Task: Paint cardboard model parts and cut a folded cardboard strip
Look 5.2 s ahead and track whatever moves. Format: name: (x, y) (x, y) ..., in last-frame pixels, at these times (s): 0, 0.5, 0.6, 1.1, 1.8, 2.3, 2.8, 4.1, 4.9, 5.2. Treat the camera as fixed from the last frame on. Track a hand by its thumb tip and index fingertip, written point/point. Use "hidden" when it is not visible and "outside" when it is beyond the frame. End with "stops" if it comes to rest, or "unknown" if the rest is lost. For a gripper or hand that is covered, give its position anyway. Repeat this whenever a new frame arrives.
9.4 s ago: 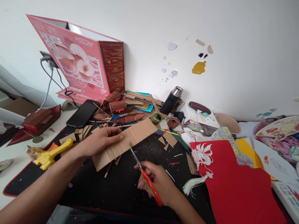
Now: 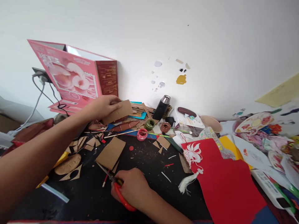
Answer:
red and yellow scissors: (115, 184) (108, 196) (108, 195) (106, 197) (145, 169) (153, 158) (149, 158) (136, 161) (136, 163) (134, 162)
creased rectangular cardboard piece: (111, 153) (111, 153) (111, 153) (98, 169) (114, 112) (137, 141) (132, 160) (121, 143) (121, 146) (119, 146)
plain cardboard strip section: (118, 111) (128, 113) stops
left hand: (122, 105)/(121, 103) (122, 136)/(122, 134) (109, 148)/(105, 145) (110, 153)/(114, 144) (109, 115)/(105, 112) (131, 147)/(128, 141) (136, 153)/(137, 152) (124, 134)/(123, 135) (124, 137)/(122, 137) (124, 137)/(119, 137)
right hand: (117, 186)/(115, 183) (108, 203)/(113, 192) (108, 202)/(112, 192) (106, 205)/(112, 193) (136, 164)/(136, 170) (149, 147)/(145, 155) (140, 150)/(141, 158) (127, 154)/(126, 161) (123, 157)/(125, 164) (121, 157)/(123, 165)

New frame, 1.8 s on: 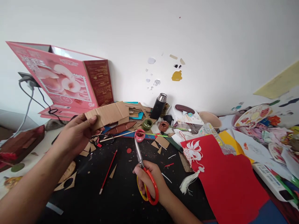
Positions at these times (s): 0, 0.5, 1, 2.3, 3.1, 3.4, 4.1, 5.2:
red and yellow scissors: (144, 172) (151, 160) (146, 161) (133, 164) (133, 166) (131, 166) (131, 167) (134, 163)
creased rectangular cardboard piece: (107, 114) (134, 143) (130, 163) (117, 145) (118, 148) (115, 148) (114, 149) (118, 149)
left hand: (101, 118)/(98, 115) (127, 151)/(125, 144) (131, 157)/(134, 155) (118, 137)/(119, 138) (119, 140)/(118, 140) (118, 140)/(115, 141) (114, 140)/(113, 141) (119, 142)/(119, 141)
right hand: (133, 168)/(135, 174) (146, 149)/(142, 157) (137, 153)/(139, 161) (123, 158)/(123, 165) (119, 162)/(123, 168) (117, 162)/(120, 170) (116, 163)/(118, 166) (117, 165)/(122, 165)

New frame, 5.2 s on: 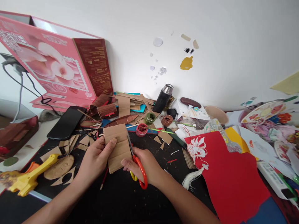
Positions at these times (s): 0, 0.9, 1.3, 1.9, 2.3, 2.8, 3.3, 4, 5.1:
red and yellow scissors: (135, 161) (134, 161) (135, 160) (137, 165) (137, 166) (136, 164) (137, 165) stops
creased rectangular cardboard piece: (118, 147) (118, 147) (119, 148) (121, 152) (120, 154) (120, 153) (121, 153) (122, 159) (124, 156)
left hand: (119, 139)/(119, 136) (119, 139)/(119, 137) (121, 139)/(121, 138) (123, 143)/(123, 139) (122, 145)/(122, 144) (123, 142)/(122, 143) (123, 143)/(121, 145) (125, 149)/(122, 149) (126, 147)/(124, 148)
right hand: (117, 163)/(123, 161) (119, 157)/(126, 164) (121, 155)/(126, 164) (118, 168)/(124, 165) (119, 167)/(126, 169) (122, 160)/(130, 169) (124, 161)/(129, 169) (122, 169)/(127, 171) (126, 159)/(130, 171)

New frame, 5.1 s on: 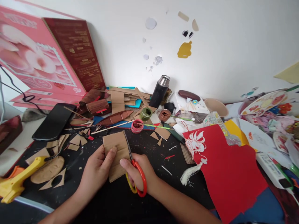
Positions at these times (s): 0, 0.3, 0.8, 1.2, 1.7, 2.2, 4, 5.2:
red and yellow scissors: (134, 165) (133, 168) (134, 168) (134, 167) (135, 168) (149, 160) (146, 148) (154, 151)
creased rectangular cardboard piece: (117, 156) (116, 159) (117, 163) (116, 162) (117, 162) (115, 139) (153, 163) (134, 164)
left hand: (119, 146)/(119, 146) (116, 150)/(117, 148) (118, 153)/(118, 153) (118, 153)/(117, 152) (118, 154)/(117, 151) (114, 131)/(117, 130) (152, 160)/(149, 164) (133, 139)/(133, 140)
right hand: (120, 159)/(126, 170) (118, 167)/(121, 171) (120, 164)/(127, 173) (121, 162)/(130, 175) (123, 162)/(128, 172) (135, 163)/(147, 157) (152, 160)/(149, 159) (155, 119)/(152, 121)

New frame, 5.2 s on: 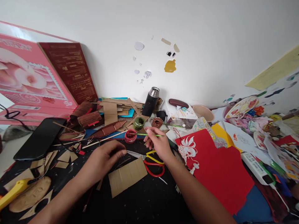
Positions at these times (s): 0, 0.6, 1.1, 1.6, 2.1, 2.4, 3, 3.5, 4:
thin green paintbrush: (148, 134) (149, 134) (150, 134) (148, 134) (150, 131) (150, 131) (155, 132) (160, 147) (153, 166)
left hand: (126, 150)/(126, 152) (131, 142)/(130, 134) (131, 142)/(129, 133) (131, 142)/(129, 133) (131, 143)/(129, 135) (131, 142)/(128, 135) (131, 142)/(129, 133) (119, 147)/(117, 135) (122, 184)/(120, 164)
right hand: (147, 129)/(145, 130) (146, 130)/(143, 137) (153, 128)/(147, 134) (147, 130)/(144, 136) (149, 126)/(145, 131) (151, 125)/(146, 130) (156, 125)/(151, 131) (166, 137)/(159, 148) (155, 158)/(148, 164)

